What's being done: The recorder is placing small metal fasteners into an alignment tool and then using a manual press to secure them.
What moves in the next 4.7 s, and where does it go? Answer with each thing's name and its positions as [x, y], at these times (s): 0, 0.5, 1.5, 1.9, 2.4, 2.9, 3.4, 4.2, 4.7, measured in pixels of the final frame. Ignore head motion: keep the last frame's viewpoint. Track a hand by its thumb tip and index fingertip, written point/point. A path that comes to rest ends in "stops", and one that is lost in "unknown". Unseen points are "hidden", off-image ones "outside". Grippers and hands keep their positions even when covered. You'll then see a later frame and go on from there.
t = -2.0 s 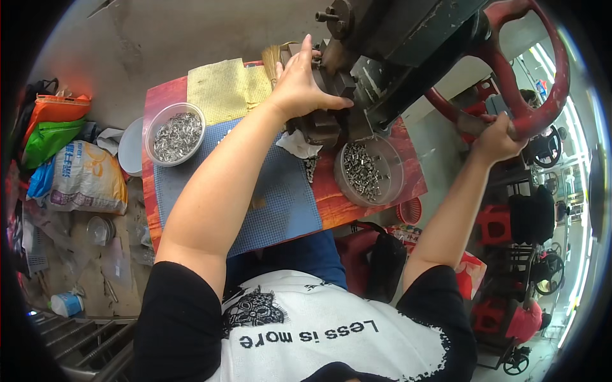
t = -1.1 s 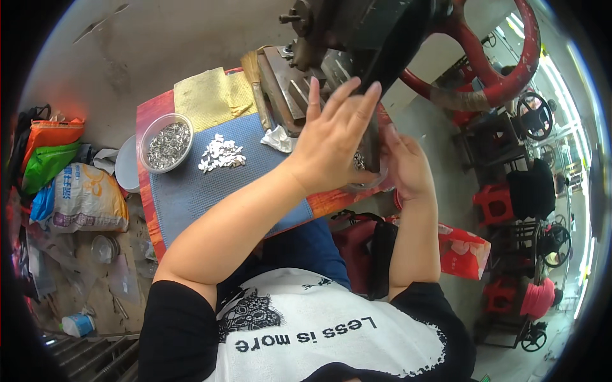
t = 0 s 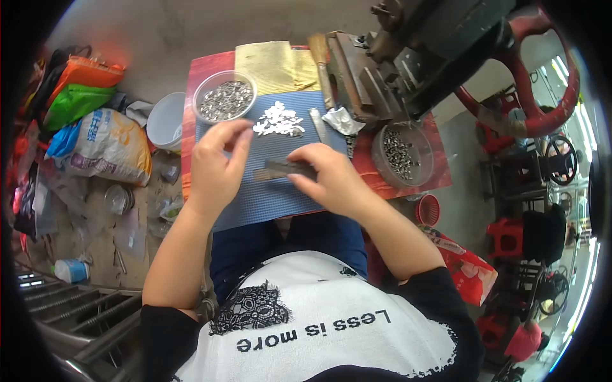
slotted metal alignment bar: [290, 169] [272, 180] stops
left hand: [251, 136]/[250, 127] [264, 176]/[254, 159] [258, 149]/[254, 145] [253, 150]/[251, 147] [256, 162]/[255, 158] [247, 161]/[249, 156] [246, 181]/[242, 175] [268, 166]/[269, 154] [285, 135]/[282, 132]
right hand: [292, 180]/[292, 160] [291, 130]/[283, 119] [288, 140]/[288, 137] [294, 147]/[297, 142] [302, 179]/[302, 172] [299, 146]/[303, 142] [296, 170]/[299, 163] [302, 141]/[305, 136] [297, 179]/[297, 172]

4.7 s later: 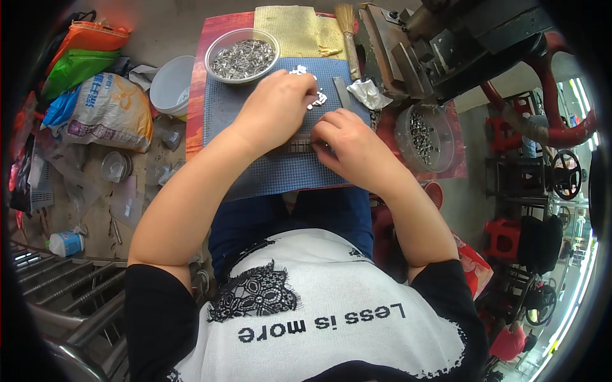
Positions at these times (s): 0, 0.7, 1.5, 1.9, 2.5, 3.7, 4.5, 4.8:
left hand: [309, 101]/[306, 97] [274, 146]/[272, 139] [287, 110]/[288, 101] [281, 142]/[278, 138] [284, 132]/[285, 128] [221, 62]/[219, 44] [254, 63]/[253, 57] [254, 58]/[257, 51]
right hand: [318, 150]/[320, 142] [326, 104]/[327, 101] [310, 148]/[311, 142] [312, 131]/[313, 125] [320, 112]/[322, 107] [313, 116]/[324, 119] [258, 52]/[269, 51] [247, 49]/[254, 50]

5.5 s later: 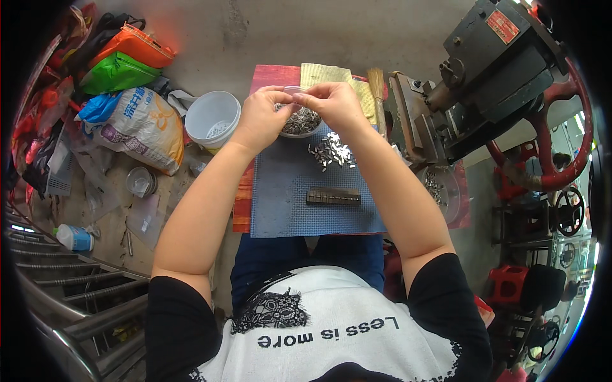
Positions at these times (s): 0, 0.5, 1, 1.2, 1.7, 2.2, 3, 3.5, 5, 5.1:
slotted metal alignment bar: [334, 198] [334, 198] [334, 198] [334, 198] [334, 198] [316, 194] [314, 193] [315, 193] [333, 196] [334, 196]
left hand: [295, 105]/[296, 100] [294, 109]/[286, 104] [297, 108]/[285, 104] [297, 113]/[283, 104] [298, 118]/[286, 110] [314, 203]/[300, 189] stops
right hand: [294, 95]/[299, 98] [291, 102]/[297, 107] [291, 94]/[295, 101] [291, 97]/[298, 104] [290, 107]/[297, 111] [309, 186]/[315, 182] [315, 189]/[318, 183] [314, 190]/[321, 185] [355, 193]/[358, 189] [355, 190]/[358, 187]

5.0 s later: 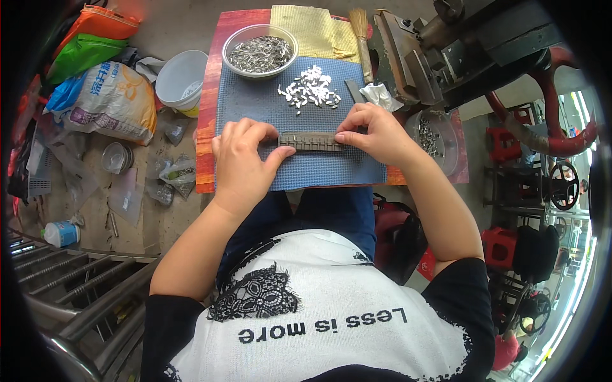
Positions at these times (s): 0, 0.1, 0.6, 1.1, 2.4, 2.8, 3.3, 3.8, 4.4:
slotted metal alignment bar: [311, 143] [312, 143] [310, 146] [312, 144] [307, 146] [315, 149] [422, 71] [416, 81] [419, 79]
flat gray metal strip: [355, 94] [355, 94] hidden hidden [304, 140] [320, 142] [432, 66] [426, 77] [432, 73]
red press handwheel: [539, 100] [539, 100] [539, 100] [539, 100] [539, 100] [539, 100] [539, 100] [539, 100] [551, 87]
left hand: [289, 151]/[274, 140] [289, 150]/[274, 140] [290, 153]/[277, 143] [292, 152]/[278, 142] [284, 141]/[278, 138] [295, 150]/[289, 133] [426, 115]/[410, 37] [423, 115]/[409, 37] [426, 111]/[399, 28]
right hand: [337, 139]/[342, 135] [337, 136]/[342, 133] [290, 115]/[297, 111] [294, 98]/[296, 96] [323, 154]/[322, 139] [332, 157]/[333, 142] [429, 82]/[438, 83] [433, 76]/[430, 83] [537, 126]/[550, 147]

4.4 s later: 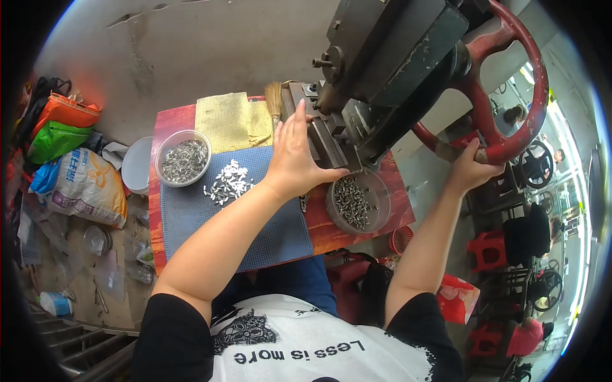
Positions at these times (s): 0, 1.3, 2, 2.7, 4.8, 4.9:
slotted metal alignment bar: [328, 143] [328, 143] [369, 193] [300, 215] [219, 240] [228, 236]
flat gray metal strip: [329, 140] [328, 140] [299, 158] [269, 177] stops
red press handwheel: [480, 84] [479, 90] [472, 106] stops
left hand: [341, 173]/[297, 100] [341, 178]/[299, 106] [362, 220]/[374, 147] [250, 171]/[238, 142] [203, 237]/[203, 231] [209, 235]/[211, 227]
right hand: [474, 135]/[496, 149] [476, 138]/[491, 145] [373, 182]/[371, 180] [296, 228]/[293, 206] unknown

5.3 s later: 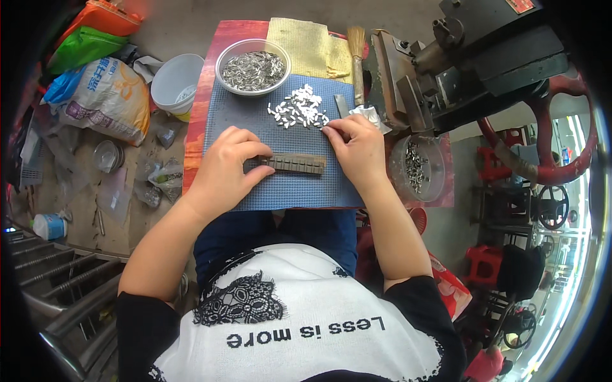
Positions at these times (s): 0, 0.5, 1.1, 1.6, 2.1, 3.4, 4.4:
left hand: [266, 172]/[265, 153] [301, 123]/[301, 119] [272, 140]/[269, 135] [270, 161]/[266, 156] [296, 120]/[295, 115] [278, 163]/[275, 157] [279, 172]/[274, 156]
right hand: [328, 129]/[332, 125] [326, 154]/[327, 146] [321, 165]/[322, 159] [318, 136]/[321, 130] [314, 169]/[316, 164] [308, 165]/[310, 159] [301, 168]/[304, 160]

